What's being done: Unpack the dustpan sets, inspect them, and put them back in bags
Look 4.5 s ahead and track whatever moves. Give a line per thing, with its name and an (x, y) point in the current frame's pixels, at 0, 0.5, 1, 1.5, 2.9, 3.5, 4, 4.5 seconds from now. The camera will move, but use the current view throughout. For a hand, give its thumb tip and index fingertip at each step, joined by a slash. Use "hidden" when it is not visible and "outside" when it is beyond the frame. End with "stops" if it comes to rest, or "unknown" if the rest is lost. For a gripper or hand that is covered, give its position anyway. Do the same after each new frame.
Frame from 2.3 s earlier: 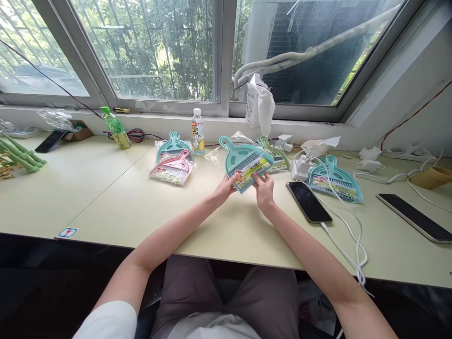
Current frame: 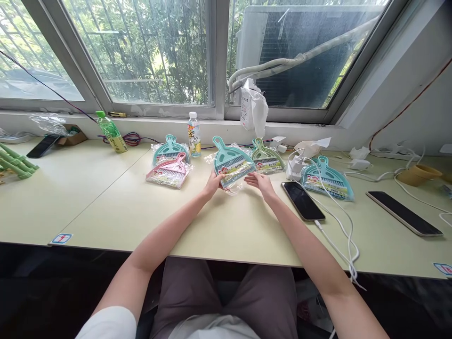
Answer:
teal dustpan set in clear bag: (234, 166) (231, 170) (234, 172) (236, 174) (266, 165) (273, 154) (269, 158) (267, 160)
left hand: (226, 176)/(223, 168) (219, 178)/(221, 178) (224, 181)/(229, 183) (227, 183)/(232, 185) (255, 174)/(253, 172) (257, 169)/(255, 165) (257, 172)/(253, 159) (252, 167)/(239, 158)
right hand: (252, 170)/(249, 174) (249, 174)/(248, 176) (254, 171)/(253, 173) (251, 177)/(253, 166) (278, 173)/(283, 161) (267, 176)/(261, 169) (264, 176)/(258, 171) (261, 173)/(257, 170)

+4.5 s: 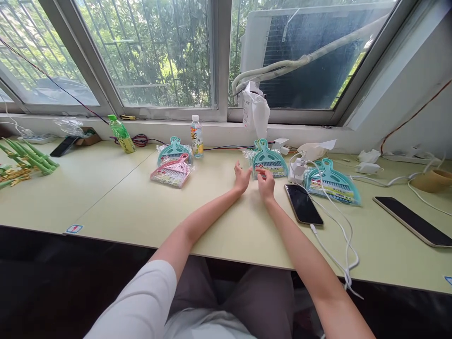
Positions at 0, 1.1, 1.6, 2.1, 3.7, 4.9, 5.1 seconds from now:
pink dustpan: (172, 171) (181, 173) (219, 182) (225, 171) (238, 173) (221, 179) (230, 193)
pink brush with white bristles: (174, 169) (182, 170) (219, 179) (225, 169) (237, 172) (221, 179) (231, 193)
colorful paper label: (168, 178) (181, 179) (218, 190) (227, 180) (245, 180) (262, 191) (266, 194)
clear plastic bag: (171, 173) (181, 174) (219, 185) (227, 173) (161, 159) (164, 168) (164, 168)
left hand: (252, 168)/(239, 159) (174, 171)/(166, 174) (213, 177)/(213, 179) (216, 175)/(219, 167) (157, 170)/(145, 168) (211, 168)/(212, 167) (225, 176)/(227, 177)
right hand: (260, 175)/(256, 171) (252, 179)/(250, 171) (246, 181)/(240, 179) (229, 189)/(231, 193) (251, 174)/(255, 175) unknown

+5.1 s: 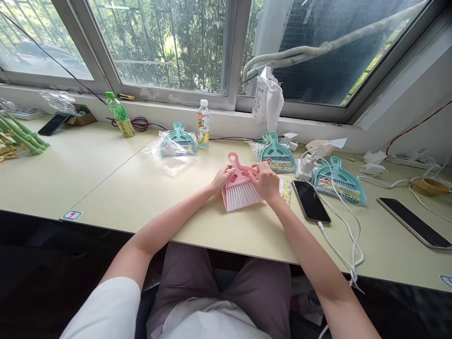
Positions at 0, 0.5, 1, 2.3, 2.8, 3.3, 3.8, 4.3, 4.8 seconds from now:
pink dustpan: (240, 186) (240, 188) (235, 182) (214, 182) (214, 181) (228, 189) (246, 199) stops
pink brush with white bristles: (240, 186) (239, 188) hidden (257, 192) (256, 197) (251, 194) (246, 198) stops
left hand: (234, 168)/(236, 170) (237, 168)/(238, 173) (230, 163)/(234, 168) (212, 167)/(206, 172) (213, 167)/(208, 172) (224, 175)/(218, 181) (227, 176)/(231, 169) (229, 178)/(234, 177) (228, 178)/(234, 177)
right hand: (254, 171)/(255, 170) (240, 177)/(244, 180) unknown

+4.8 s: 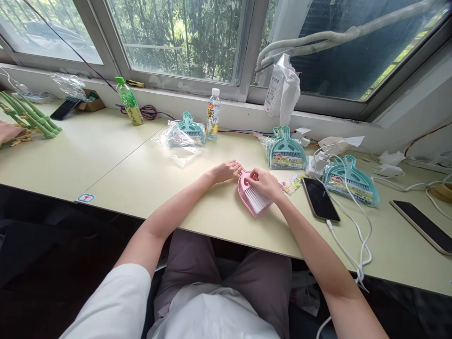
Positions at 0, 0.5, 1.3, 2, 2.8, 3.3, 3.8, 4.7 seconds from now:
pink dustpan: (253, 192) (251, 194) (250, 194) (250, 183) (247, 161) (241, 154) (240, 153) (248, 160)
pink brush with white bristles: (254, 191) (252, 193) (251, 193) (251, 183) (247, 162) (242, 155) (241, 154) (247, 158)
colorful paper label: (294, 185) (294, 185) (294, 185) (294, 185) (277, 180) (255, 182) (265, 168) (255, 166)
left hand: (236, 171)/(242, 170) (238, 173)/(245, 173) (238, 173)/(243, 173) (244, 158)/(244, 143) (242, 163)/(243, 154) (237, 159)/(236, 154) (237, 159)/(234, 153) (242, 170)/(245, 158)
right hand: (249, 178)/(251, 180) (249, 179)/(250, 180) (248, 179)/(250, 180) (251, 170)/(256, 171) (270, 188)/(273, 188) (253, 182)/(257, 174) (266, 166)/(262, 166) (246, 173)/(253, 156)

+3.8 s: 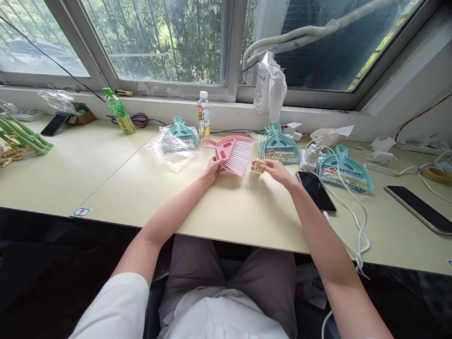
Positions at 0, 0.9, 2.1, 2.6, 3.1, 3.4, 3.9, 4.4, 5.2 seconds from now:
pink dustpan: (232, 153) (242, 160) (240, 159) (242, 161) (240, 163) (241, 163) (242, 164) (240, 163) (242, 159)
pink brush with white bristles: (234, 154) (240, 158) (239, 158) (241, 161) (239, 162) (240, 162) (241, 163) (239, 162) (241, 158)
colorful paper label: (258, 166) (248, 165) (249, 165) (251, 166) (250, 167) (251, 168) (251, 168) (248, 167) (251, 165)
clear plastic bag: (171, 150) (171, 150) (171, 150) (171, 150) (181, 148) (192, 153) (202, 156) (212, 150) (226, 137)
left hand: (230, 159)/(227, 153) (236, 170)/(238, 158) (239, 171)/(239, 157) (200, 148)/(188, 137) (196, 158)/(196, 147) (203, 160)/(211, 156) (207, 158)/(214, 150) (222, 157)/(226, 146) (221, 149)/(215, 144)
right hand: (259, 164)/(256, 164) (240, 173)/(246, 155) (247, 168)/(249, 159) (247, 169)/(250, 163) (246, 171)/(249, 165) (247, 171)/(250, 165) (248, 171)/(251, 165) (245, 171)/(249, 165) (248, 169)/(252, 164)

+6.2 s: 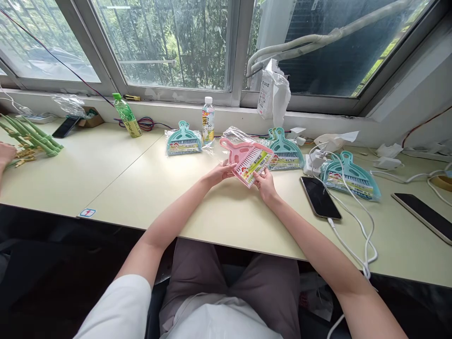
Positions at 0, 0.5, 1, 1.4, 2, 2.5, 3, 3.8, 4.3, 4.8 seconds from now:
pink dustpan: (249, 160) (254, 158) (253, 157) (255, 152) (261, 151) (256, 151) (258, 154) (255, 154) (256, 154) (259, 151)
pink brush with white bristles: (248, 158) (252, 156) (251, 154) (254, 150) (259, 149) (254, 148) (256, 152) (253, 153) (254, 152) (257, 149)
colorful paper label: (257, 168) (261, 167) (260, 166) (262, 162) (266, 163) (264, 160) (265, 163) (262, 163) (262, 163) (264, 159)
clear plastic bag: (240, 149) (247, 151) (247, 149) (252, 146) (259, 147) (255, 144) (256, 148) (253, 152) (254, 151) (257, 149)
left hand: (238, 165)/(241, 159) (250, 169)/(255, 168) (245, 164)/(246, 159) (255, 171)/(252, 164) (254, 172)/(258, 166) (254, 169)/(256, 165) (249, 166)/(251, 162) (252, 168)/(245, 158) (254, 169)/(249, 161) (255, 173)/(254, 168)
right hand: (252, 171)/(257, 167) (255, 169)/(260, 166) (254, 169)/(259, 164) (258, 167)/(265, 163) (260, 168)/(268, 163) (257, 167)/(264, 163) (260, 167)/(261, 164) (255, 169)/(259, 165) (257, 168)/(261, 165) (259, 169)/(264, 165)

